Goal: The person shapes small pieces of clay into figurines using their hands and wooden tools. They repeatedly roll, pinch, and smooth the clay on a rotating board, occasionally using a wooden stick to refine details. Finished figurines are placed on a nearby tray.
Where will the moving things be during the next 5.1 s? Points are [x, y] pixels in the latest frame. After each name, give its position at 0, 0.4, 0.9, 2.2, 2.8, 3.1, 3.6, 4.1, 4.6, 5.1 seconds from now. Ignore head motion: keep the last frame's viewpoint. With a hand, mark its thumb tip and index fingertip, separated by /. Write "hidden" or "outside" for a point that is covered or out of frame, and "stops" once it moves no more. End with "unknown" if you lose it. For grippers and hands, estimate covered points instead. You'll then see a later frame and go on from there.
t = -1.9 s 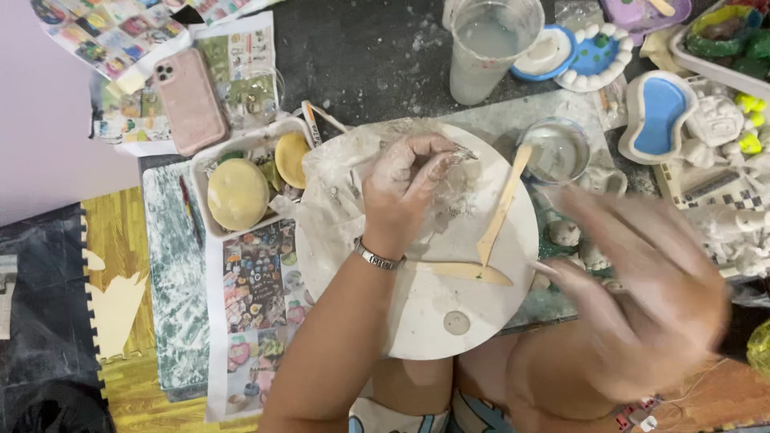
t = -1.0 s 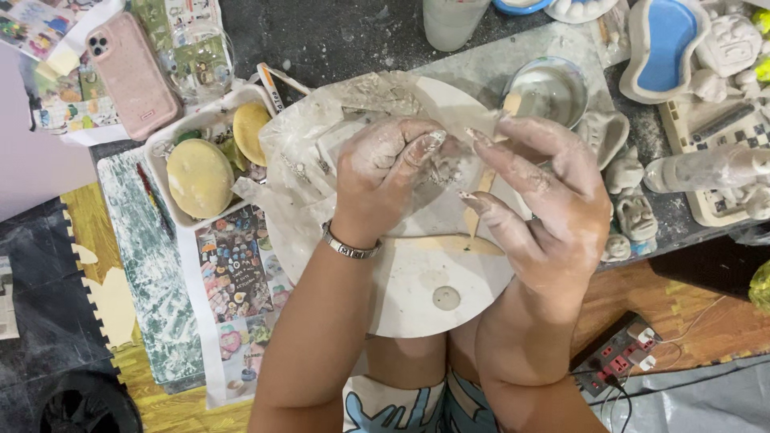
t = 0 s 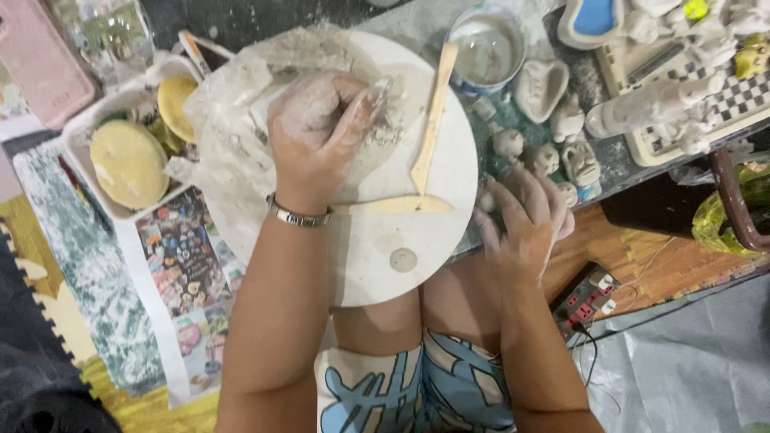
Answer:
clear plastic bag of clay: [267, 102] [262, 96] [267, 103] [318, 116] [319, 102] [314, 99] [315, 99] [311, 100] [313, 100] [292, 102]
left hand: [370, 92]/[367, 106] [365, 97]/[364, 101] [361, 96]/[365, 88] [309, 88]/[315, 80] [321, 76]/[306, 76] [315, 78]/[311, 79] [326, 74]/[321, 68] [319, 68]/[328, 81] [334, 91]/[321, 79] [319, 94]/[329, 95]
right hand: [472, 215]/[492, 183] [498, 223]/[558, 197] [486, 209]/[523, 187] [367, 79]/[376, 11] [357, 98]/[349, 51] [355, 102]/[347, 61] [360, 100]/[349, 58] [366, 102]/[350, 61] [374, 98]/[358, 46] [369, 95]/[353, 60]

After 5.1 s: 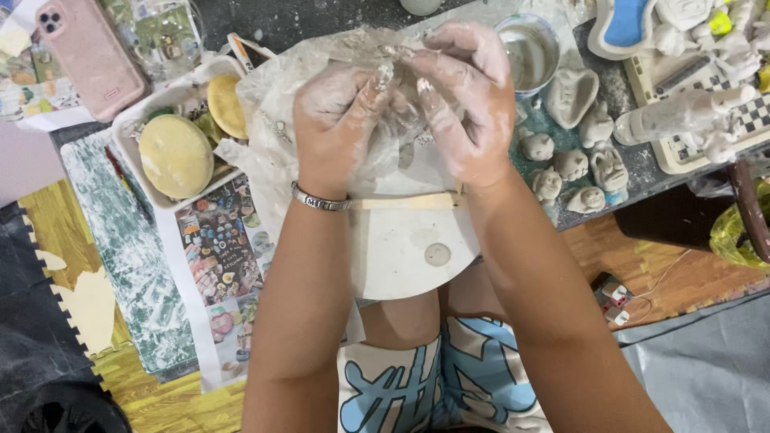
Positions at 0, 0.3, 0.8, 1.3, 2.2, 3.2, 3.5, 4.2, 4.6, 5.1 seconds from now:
left hand: [380, 90]/[388, 92] [380, 81]/[391, 107] [399, 89]/[403, 99] [403, 93]/[406, 102] [403, 79]/[406, 79] [408, 79]/[410, 75] [406, 80]/[408, 75] [404, 77]/[408, 75] [403, 76]/[403, 65] [367, 59]/[386, 66]
right hand: [427, 94]/[418, 60] [402, 125]/[404, 82] [407, 122]/[417, 91] [413, 111]/[421, 90] [430, 92]/[430, 63] [426, 98]/[423, 73] [424, 92]/[428, 73] [432, 89]/[424, 62] [442, 78]/[437, 56] [443, 80]/[435, 64]

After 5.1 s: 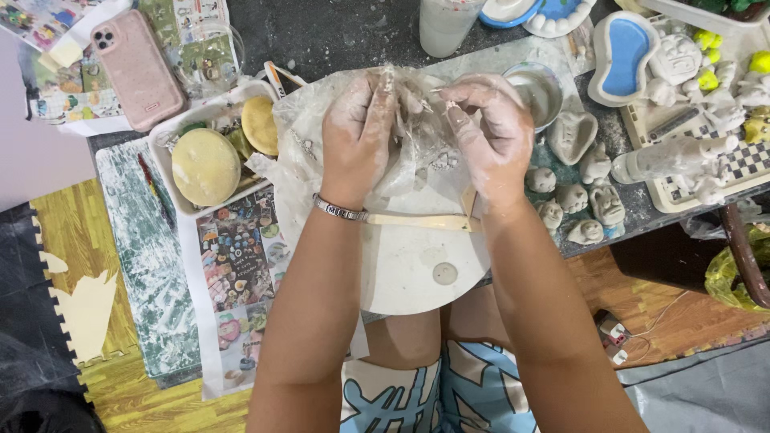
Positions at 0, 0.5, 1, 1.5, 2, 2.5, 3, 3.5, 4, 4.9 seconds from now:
clear plastic bag of clay: [379, 124] [379, 124] [380, 123] [381, 122] [380, 120] [380, 120] [378, 121] [365, 118] [362, 119] [367, 128]
left hand: [389, 93]/[404, 99] [405, 101]/[402, 92] [398, 95]/[403, 96] [406, 104]/[401, 99] [394, 92]/[409, 91] [412, 108]/[397, 115] [410, 104]/[403, 96] [416, 121]/[420, 123] [432, 144]/[426, 129] [360, 84]/[370, 66]
right hand: [455, 113]/[449, 99] [458, 104]/[452, 89] [460, 104]/[454, 89] [471, 103]/[468, 83] [473, 100]/[470, 83] [475, 104]/[469, 93] [442, 119]/[460, 93] [426, 139]/[433, 111] [436, 158]/[440, 130] outside

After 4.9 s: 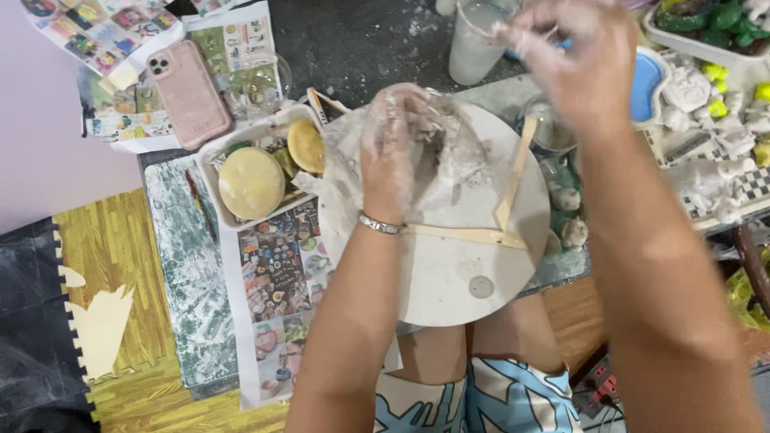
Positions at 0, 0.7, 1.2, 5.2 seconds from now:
right hand: [517, 37]/[529, 31] [496, 36]/[499, 19] unknown

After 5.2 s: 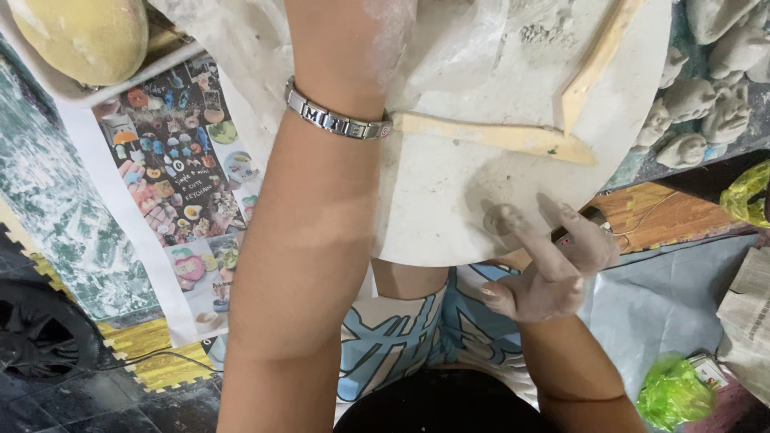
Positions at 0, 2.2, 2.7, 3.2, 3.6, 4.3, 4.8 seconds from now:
wooden sculpting knife with curved blade: [496, 136] [496, 136] [496, 136] [496, 136] [496, 136] [496, 136] [478, 85]
right hand: [476, 288]/[585, 274] [491, 294]/[606, 287] [517, 294]/[650, 339] [468, 242]/[645, 177] [492, 263]/[668, 217] [484, 264]/[655, 194] [577, 97]/[641, 74]

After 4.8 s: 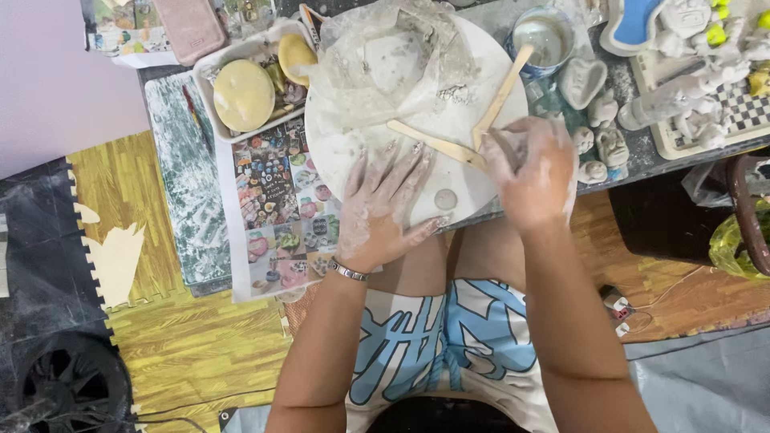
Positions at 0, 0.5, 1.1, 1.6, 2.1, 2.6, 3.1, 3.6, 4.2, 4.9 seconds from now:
wooden sculpting tool with angled tip: [503, 94] [499, 94] [500, 98] [504, 85] [493, 97] [493, 97] [493, 97] [493, 97] [497, 92] [541, 87]
left hand: [439, 223]/[427, 159] [438, 222]/[424, 160] [438, 222]/[423, 158] [433, 229]/[443, 178] [433, 221]/[430, 165] stops
right hand: [486, 141]/[512, 127] [463, 169]/[462, 119] [502, 125]/[513, 122] [495, 103]/[554, 62] [524, 104]/[574, 60] [447, 238]/[489, 213] [441, 234]/[466, 190] [431, 234]/[464, 198] [482, 117]/[532, 57] [553, 97]/[539, 98]

